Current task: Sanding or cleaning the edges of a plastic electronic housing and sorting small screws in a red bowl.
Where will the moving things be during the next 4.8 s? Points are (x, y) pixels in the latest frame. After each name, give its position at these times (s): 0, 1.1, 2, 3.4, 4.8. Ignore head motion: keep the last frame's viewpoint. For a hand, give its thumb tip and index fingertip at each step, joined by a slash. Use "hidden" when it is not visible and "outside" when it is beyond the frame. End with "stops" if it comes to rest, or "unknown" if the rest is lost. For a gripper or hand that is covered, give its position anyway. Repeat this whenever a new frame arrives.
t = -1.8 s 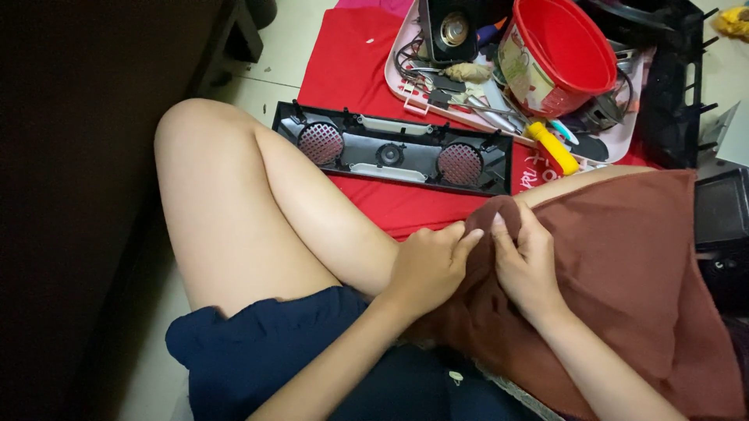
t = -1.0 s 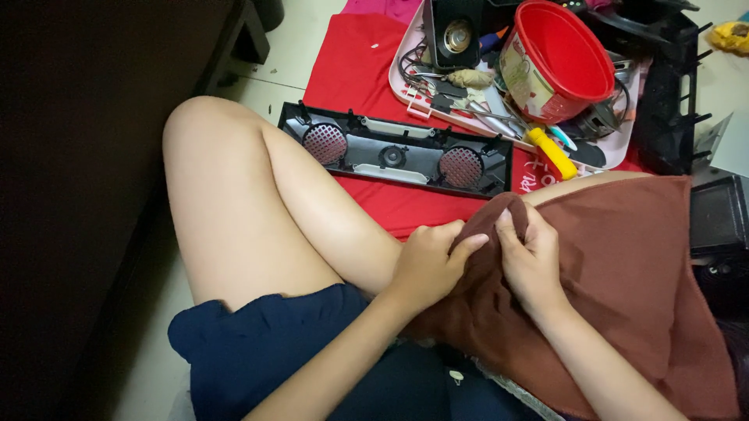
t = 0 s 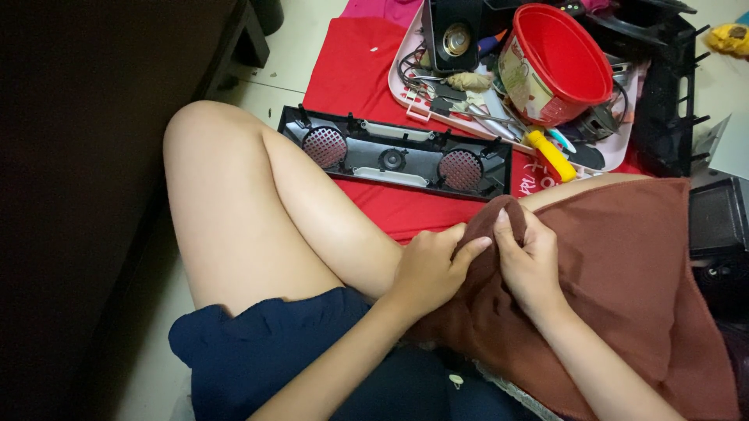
brown cloth: (594, 292) (578, 291) (577, 290) (548, 304) (548, 304)
red oval plastic bowl: (555, 66) (555, 66) (555, 66) (555, 66) (505, 178)
left hand: (488, 242)/(457, 257) (404, 215)/(389, 192) (424, 260)/(394, 239) (430, 209)/(414, 215) (385, 168)/(392, 185)
right hand: (497, 205)/(489, 232) (449, 246)/(456, 223) (465, 241)/(478, 243) (555, 124)/(532, 157) (585, 213)/(578, 220)

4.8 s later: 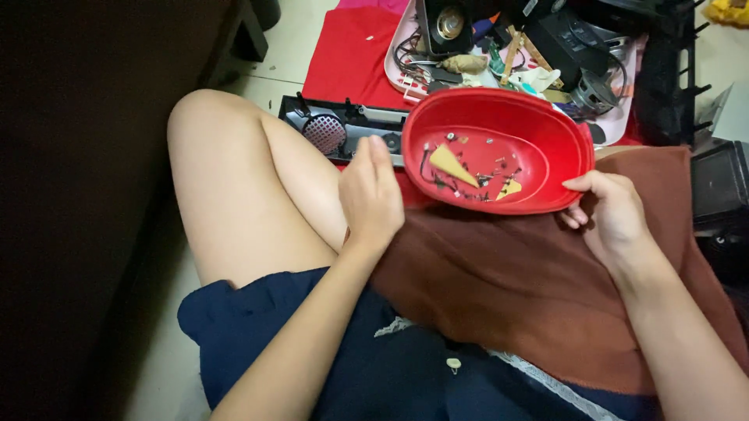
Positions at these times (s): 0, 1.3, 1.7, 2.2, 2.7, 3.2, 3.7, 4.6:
red oval plastic bowl: (497, 152) (488, 158) (488, 154) (481, 141) (482, 143) (482, 144) (484, 145) (472, 151)
left hand: (376, 143)/(385, 163) (396, 144)/(394, 182) (393, 146)/(393, 183) (395, 147)/(392, 188) (399, 149)/(405, 184) (397, 148)/(403, 183) (402, 151)/(399, 186) (402, 156)/(392, 196)
right hand: (579, 182)/(573, 189) (569, 183)/(570, 200) (570, 173)/(562, 192) (573, 173)/(557, 166) (575, 170)/(569, 161) (572, 165)/(567, 166) (570, 168)/(568, 163) (458, 185)/(457, 179)

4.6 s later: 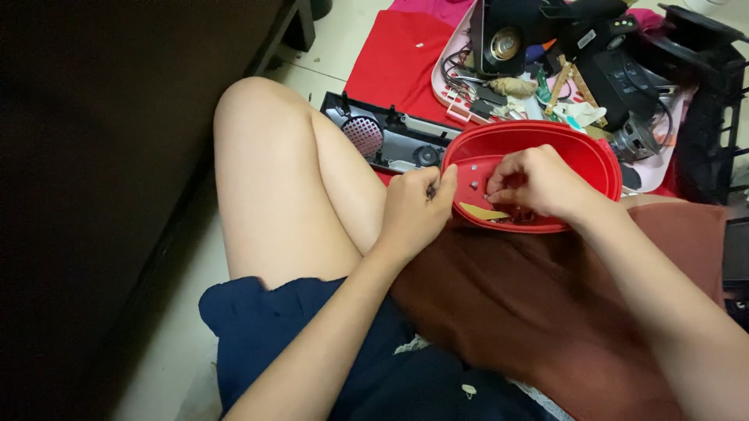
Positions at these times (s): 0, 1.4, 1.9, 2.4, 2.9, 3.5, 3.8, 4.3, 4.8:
red oval plastic bowl: (530, 175) (536, 176) (536, 173) (529, 184) (534, 204) stops
long tan sandpaper piece: (481, 213) (516, 170) (524, 201) stops
left hand: (453, 168)/(435, 206) (454, 175)/(439, 205) (455, 173)/(436, 204) (443, 172)/(439, 207) (449, 182)/(436, 215) (451, 186)/(433, 218) stops
right hand: (497, 204)/(497, 198) (531, 210)/(526, 204) (552, 201)/(532, 191) (566, 218)/(544, 214) (564, 233)/(548, 236) (580, 229)/(554, 232) (579, 229)/(553, 234) (553, 242)/(540, 242) (528, 252)/(530, 252)

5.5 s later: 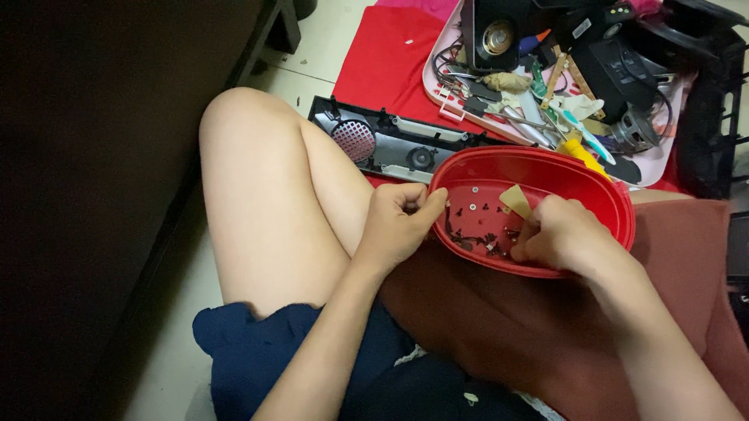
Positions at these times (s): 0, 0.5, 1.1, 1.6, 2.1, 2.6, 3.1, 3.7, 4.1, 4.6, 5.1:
long tan sandpaper piece: (516, 201) (516, 201) (516, 201) (471, 208) (527, 200) stops
small tan sandpaper piece: (542, 242) (542, 242) (542, 242) (542, 242) (542, 242) (510, 242) (498, 246) (493, 238) (501, 213) (532, 201) (534, 202)
left hand: (441, 195)/(420, 227) (442, 196)/(421, 228) (439, 195)/(422, 227) (447, 196)/(427, 230) (440, 194)/(424, 227) (441, 196)/(423, 227) (445, 197)/(427, 228) (445, 195)/(426, 228) (442, 196)/(426, 228) (445, 195)/(437, 227) (442, 191)/(437, 222)
right hand: (521, 257)/(521, 252) (545, 235)/(531, 221) (599, 211)/(573, 206) (489, 228)/(499, 224) (549, 223)/(549, 225) (508, 252)/(526, 239) (505, 249)/(507, 245) (501, 244)/(506, 237) (525, 224)/(511, 199) (541, 196)/(539, 183) (552, 202)/(545, 184)

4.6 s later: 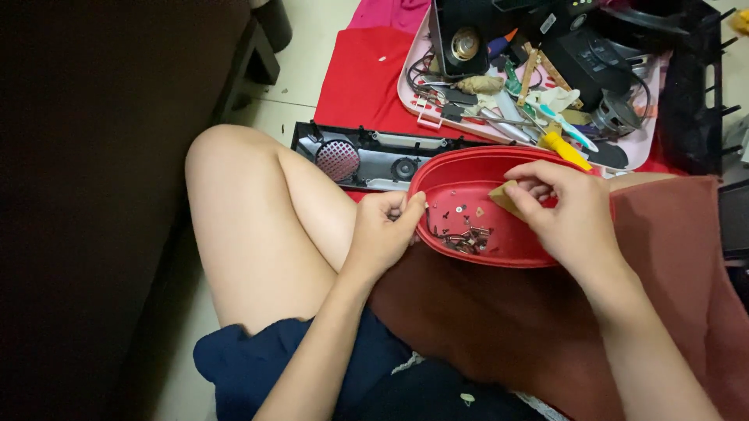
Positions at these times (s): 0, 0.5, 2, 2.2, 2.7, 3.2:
small tan sandpaper piece: (504, 196) (506, 197) (524, 224) (524, 224) hidden hidden
right hand: (512, 190)/(509, 178) (523, 195)/(514, 178) (558, 229)/(549, 230) (557, 229)/(542, 212) (479, 246)/(465, 226) (508, 221)/(502, 210)

